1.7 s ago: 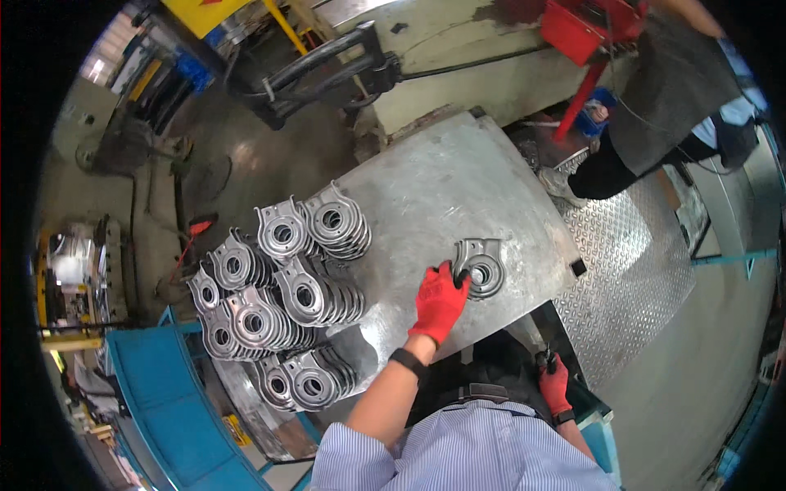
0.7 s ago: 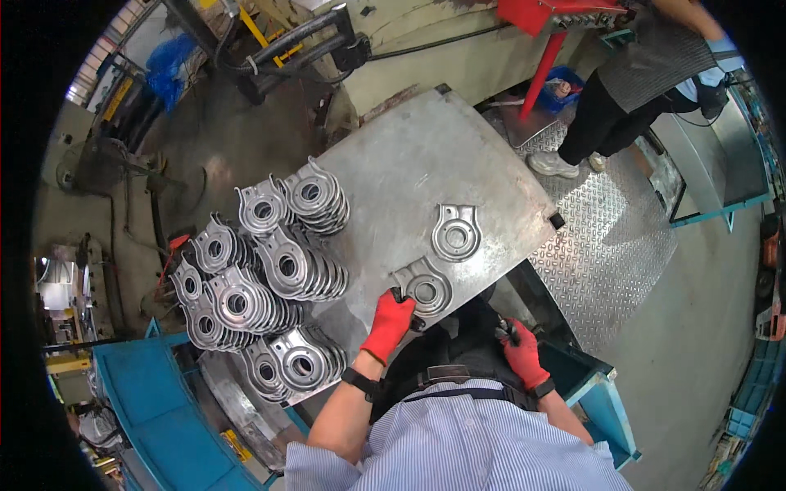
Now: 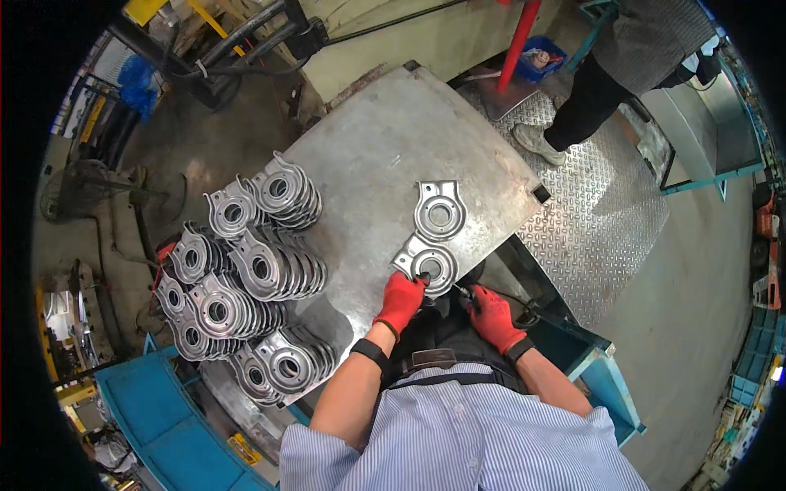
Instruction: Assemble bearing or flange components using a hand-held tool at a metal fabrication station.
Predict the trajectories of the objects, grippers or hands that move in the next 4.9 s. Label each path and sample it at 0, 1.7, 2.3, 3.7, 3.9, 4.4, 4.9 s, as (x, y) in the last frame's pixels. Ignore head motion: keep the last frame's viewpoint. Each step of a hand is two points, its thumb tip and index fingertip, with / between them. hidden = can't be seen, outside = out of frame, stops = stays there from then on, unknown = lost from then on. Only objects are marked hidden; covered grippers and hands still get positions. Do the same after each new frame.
stamped metal bearing flange: (427, 264) (427, 265) (390, 252) (273, 181) stops
stamped metal bearing flange: (438, 211) (438, 211) (438, 211) (440, 211) (439, 233) (440, 251) (440, 250)
pneumatic pencil grinder: (468, 297) (467, 298) (486, 291) (507, 300) (500, 296) (471, 289) (474, 288)
left hand: (428, 279)/(418, 279) (429, 278)/(417, 279) (384, 257)/(373, 260) (443, 218)/(415, 208) (446, 239)/(430, 236) (440, 260)/(427, 256) (441, 259)/(427, 260)
right hand: (473, 309)/(476, 289) (474, 309)/(478, 292) (488, 301)/(492, 283) (505, 310)/(513, 295) (499, 306)/(506, 290) (476, 299)/(480, 281) (476, 301)/(482, 283)

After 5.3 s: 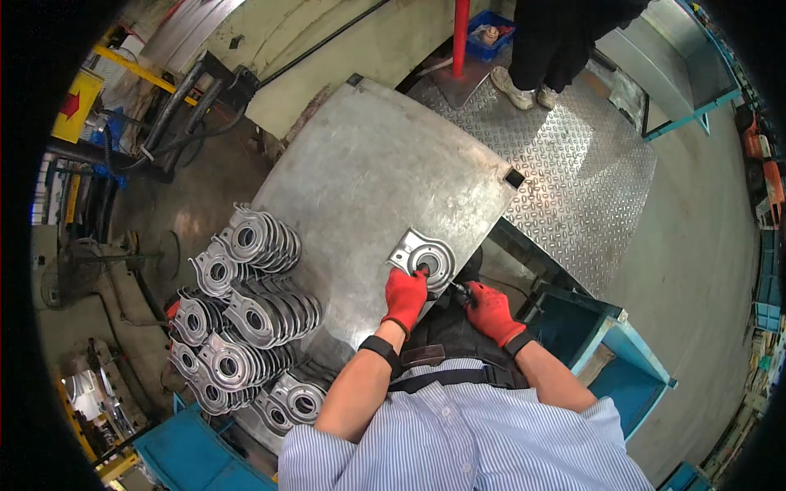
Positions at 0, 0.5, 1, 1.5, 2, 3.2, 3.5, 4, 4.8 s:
stamped metal bearing flange: (425, 260) (424, 261) (412, 266) (235, 235) (240, 249) hidden hidden (234, 241) (234, 241)
stamped metal bearing flange: hidden hidden hidden hidden outside outside outside (391, 151) (403, 227)
stamped metal bearing flange: hidden hidden hidden hidden outside hidden hidden (400, 153) (406, 229)
pneumatic pencil grinder: (464, 291) (464, 292) (489, 280) (498, 274) (494, 276) (569, 279) (562, 265) (552, 247) (543, 283)
left hand: (427, 271)/(415, 272) (425, 273)/(412, 274) (402, 277)/(391, 278) (226, 244)/(218, 254) (231, 250)/(221, 257) outside outside (383, 137)/(378, 132) (391, 239)/(381, 236)
right hand: (471, 305)/(474, 285) (470, 302)/(473, 285) (487, 287)/(492, 269) (499, 280)/(500, 264) (496, 285)/(501, 271) (565, 269)/(570, 264) (561, 263)/(566, 256) (552, 253)/(554, 239) (540, 287)/(544, 271)

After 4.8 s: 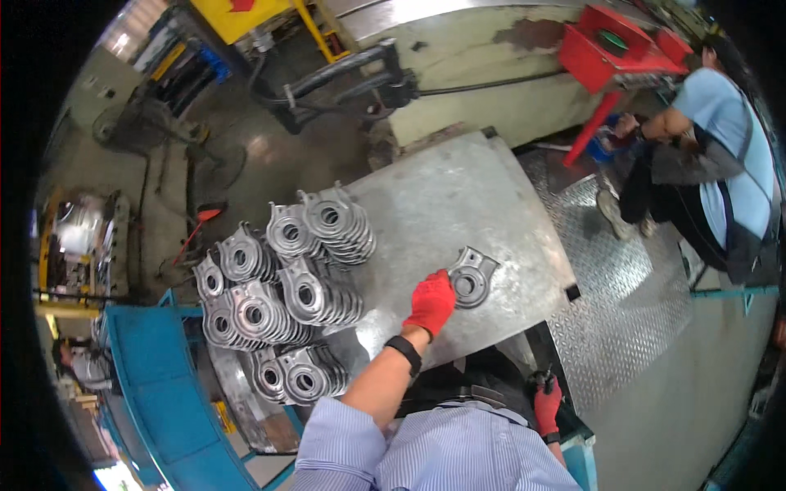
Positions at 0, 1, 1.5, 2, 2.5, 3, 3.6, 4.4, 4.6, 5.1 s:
stamped metal bearing flange: (469, 279) (449, 321) (448, 322) (450, 324) (447, 323) (447, 321) (449, 322) (336, 303) (302, 275) (300, 278)
pneumatic pencil grinder: (547, 382) (484, 369) (475, 363) (473, 361) (469, 363) (472, 360) (474, 361) (495, 363) (499, 366) (505, 373)
left hand: (456, 284)/(449, 277) (452, 338)/(443, 341) (446, 339)/(435, 337) (450, 339)/(439, 339) (446, 338)/(435, 336) (444, 335)/(433, 336) (449, 337)/(438, 336) (318, 320)/(305, 305) (285, 289)/(276, 278) (366, 297)/(352, 276)
right hand: (543, 384)/(553, 373) (483, 379)/(491, 365) (477, 375)/(484, 359) (475, 375)/(481, 358) (470, 374)/(479, 360) (472, 374)/(482, 360) (472, 374)/(481, 360) (494, 372)/(502, 357) (499, 377)/(505, 361) (500, 382)/(512, 369)

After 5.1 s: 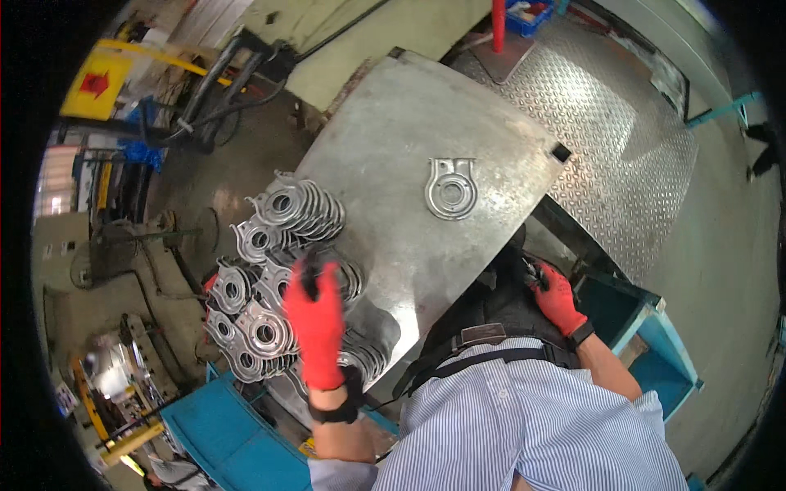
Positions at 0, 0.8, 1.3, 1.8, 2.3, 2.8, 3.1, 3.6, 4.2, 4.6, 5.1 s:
stamped metal bearing flange: (451, 190) (464, 228) (468, 232) (466, 232) (468, 231) (470, 232) (468, 232) (465, 233) (438, 226) stops
pneumatic pencil grinder: (537, 273) (528, 270) (510, 262) (507, 264) (509, 263) (509, 265) (507, 263) (506, 261) (557, 257) (540, 230) (556, 181)
left hand: (339, 262)/(320, 251) (465, 237)/(463, 240) (470, 242)/(464, 241) (468, 242)/(461, 241) (470, 243)/(461, 241) (469, 244)/(458, 241) (468, 244)/(457, 239) (467, 245)/(458, 237) (453, 253)/(437, 242) (552, 260)/(547, 239) (549, 160)/(550, 156)
right hand: (537, 285)/(542, 265) (533, 283)/(533, 261) (518, 276)/(518, 256) (516, 277)/(518, 259) (518, 278)/(520, 259) (518, 279)/(519, 259) (516, 279)/(519, 260) (516, 278)/(516, 257) (557, 265)/(560, 248) (540, 245)/(538, 215) (588, 231)/(590, 201)

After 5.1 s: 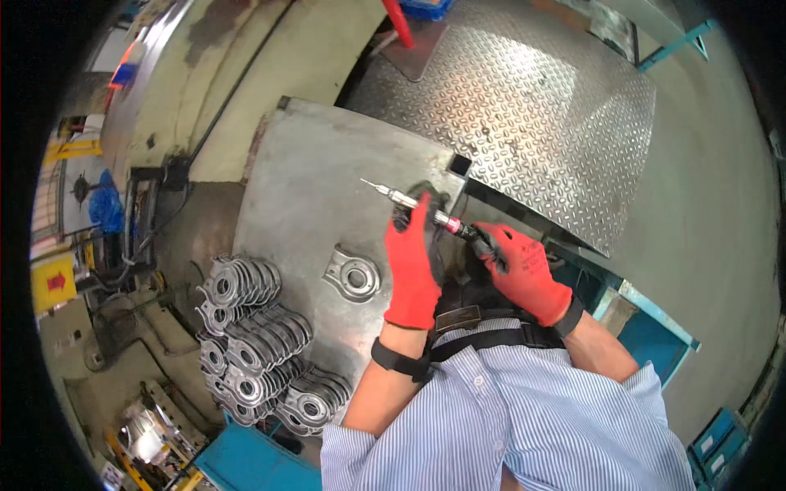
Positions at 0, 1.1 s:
pneumatic pencil grinder: (440, 218) (499, 213)
left hand: (425, 200)/(429, 192) (474, 176)/(480, 181)
right hand: (490, 259)/(487, 227) (541, 248)/(527, 232)

